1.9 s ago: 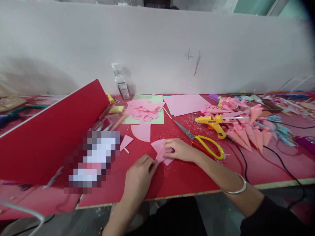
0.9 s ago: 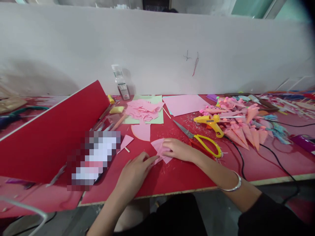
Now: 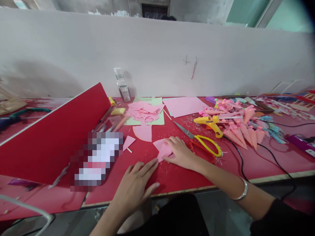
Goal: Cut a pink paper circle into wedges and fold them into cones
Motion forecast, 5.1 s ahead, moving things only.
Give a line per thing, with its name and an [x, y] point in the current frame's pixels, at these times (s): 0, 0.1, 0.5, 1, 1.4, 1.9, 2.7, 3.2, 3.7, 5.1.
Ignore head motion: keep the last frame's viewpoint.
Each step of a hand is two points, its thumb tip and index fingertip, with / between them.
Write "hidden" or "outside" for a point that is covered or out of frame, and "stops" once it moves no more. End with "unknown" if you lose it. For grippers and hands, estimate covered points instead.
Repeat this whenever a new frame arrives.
folded pink paper cone: [164, 152] [164, 151] [165, 152] [164, 157] [162, 159] [165, 163] [159, 156] stops
yellow hot glue gun: [210, 123] [210, 123] [210, 123] [210, 123] [210, 123] [210, 123] [208, 121] [189, 135] [181, 146] [180, 142]
flat pink paper wedge: [159, 144] [161, 142] [163, 142] [170, 141] [170, 141] [167, 139] stops
left hand: [157, 183]/[159, 164] [157, 183]/[158, 164] [157, 182]/[159, 163] [156, 173]/[161, 168] [150, 179]/[156, 176] [160, 173]/[168, 164] [161, 181]/[164, 162] [160, 180]/[162, 162] [158, 178]/[162, 162] [157, 179]/[160, 162]
right hand: [163, 157]/[163, 142] [166, 155]/[165, 143] [174, 146]/[167, 142] [168, 160]/[162, 157] [168, 160]/[168, 162] [174, 164]/[169, 167] [213, 127]/[213, 122] [191, 148]/[195, 134] [188, 153]/[187, 144] [190, 148]/[187, 141]

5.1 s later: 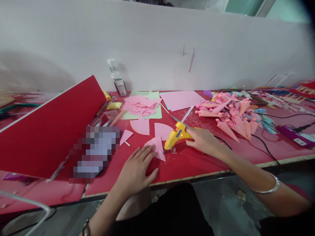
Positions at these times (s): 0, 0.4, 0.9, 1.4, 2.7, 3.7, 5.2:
folded pink paper cone: [157, 147] [157, 147] [157, 148] [154, 148] [151, 133] [163, 121] [163, 130]
yellow hot glue gun: [177, 134] [175, 132] [173, 127] [171, 125] [202, 108] [199, 111] [199, 111]
left hand: [155, 170]/[157, 155] [155, 169]/[157, 155] [155, 169]/[157, 154] [124, 145]/[123, 132] [147, 134]/[145, 125] [159, 120]/[157, 128] [165, 129]/[164, 132]
right hand: [187, 140]/[184, 133] [185, 137]/[181, 127] [183, 132]/[181, 125] [179, 131]/[179, 123] [204, 115]/[202, 112] [167, 123]/[163, 125] [167, 129]/[168, 133]

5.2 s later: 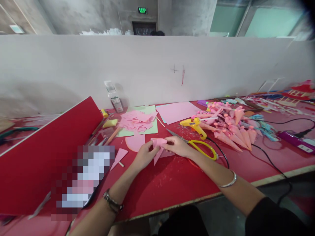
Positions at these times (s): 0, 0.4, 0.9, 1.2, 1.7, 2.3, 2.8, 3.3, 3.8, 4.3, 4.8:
folded pink paper cone: [158, 147] [160, 140] [160, 141] [161, 142] [161, 143] [162, 142] [161, 142] [161, 142] [157, 149] [163, 155] [162, 157]
left hand: [160, 146]/[160, 149] [161, 146]/[159, 145] [157, 141]/[155, 145] [154, 139]/[152, 144] [152, 137]/[152, 141] [152, 138]/[151, 140] [151, 137]/[149, 140] [157, 145]/[157, 144] [156, 142]/[155, 151] [164, 148]/[155, 155] [164, 150]/[154, 156]
right hand: [162, 146]/[164, 150] [163, 142]/[165, 145] [163, 146]/[165, 149] [163, 147]/[164, 150] [162, 147]/[165, 150] [163, 147]/[163, 150] [163, 147]/[163, 150] [163, 146]/[163, 149] [163, 145]/[161, 145] [162, 144]/[164, 145] [165, 139]/[165, 141]

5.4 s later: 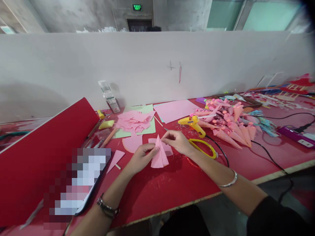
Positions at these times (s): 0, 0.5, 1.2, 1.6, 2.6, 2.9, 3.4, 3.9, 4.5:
folded pink paper cone: [159, 155] [154, 148] [154, 150] [154, 152] [156, 157] [156, 158] [156, 153] [155, 152] [153, 150]
left hand: [159, 148]/[154, 158] [153, 142]/[156, 146] [154, 143]/[156, 148] [156, 143]/[155, 151] [160, 147]/[154, 156] [160, 149]/[152, 156] [158, 147]/[157, 154] [155, 143]/[153, 152] [152, 141]/[152, 149]
right hand: [162, 140]/[163, 141] [164, 134]/[163, 142] [165, 134]/[165, 143] [162, 140]/[164, 141] [161, 142]/[161, 145] [164, 137]/[164, 142] [162, 139]/[161, 141] [162, 141]/[160, 142] [166, 133]/[164, 144]

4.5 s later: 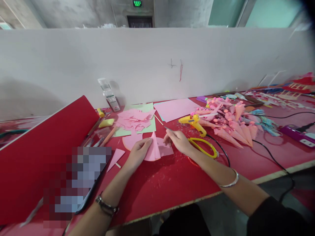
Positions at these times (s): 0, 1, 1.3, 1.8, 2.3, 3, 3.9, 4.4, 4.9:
folded pink paper cone: [153, 149] [154, 144] [154, 145] [146, 138] [142, 138] [130, 136] [120, 137] [128, 137] [129, 137]
scissors with yellow and red handles: [188, 141] [188, 141] [188, 141] [187, 142] [184, 143] [179, 142] [169, 154] [168, 152] [171, 151]
left hand: [152, 140]/[153, 148] [161, 146]/[155, 157] [162, 149]/[161, 159] [153, 139]/[157, 149] [151, 138]/[154, 148] [135, 136]/[147, 149] [126, 134]/[139, 148] [135, 134]/[146, 146] [137, 135]/[148, 145]
right hand: [166, 131]/[164, 143] [160, 141]/[164, 149] [160, 142]/[166, 149] [189, 146]/[190, 144] [195, 152]/[191, 142] [175, 159]/[179, 155] [168, 173]/[177, 162] [167, 165]/[174, 161] [171, 168]/[179, 160]

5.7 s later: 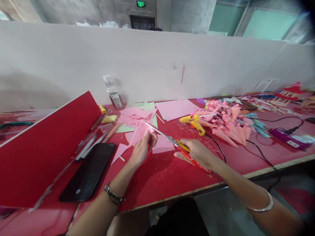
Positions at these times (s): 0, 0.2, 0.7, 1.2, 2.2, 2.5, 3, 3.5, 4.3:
folded pink paper cone: [140, 132] [140, 133] [141, 132] [141, 133] [129, 132] [130, 131] [131, 131] [133, 131] [138, 132]
left hand: [149, 131]/[156, 142] [149, 131]/[156, 142] [148, 131]/[155, 142] [149, 132]/[157, 140] [135, 128]/[147, 136] [137, 128]/[146, 136] unknown
right hand: [175, 155]/[184, 153] [175, 154]/[185, 154] [173, 155]/[180, 151] [170, 151]/[179, 153] [170, 162]/[176, 152] [170, 161]/[176, 153] [171, 159]/[176, 154] [171, 158]/[178, 153] [167, 154]/[176, 152]

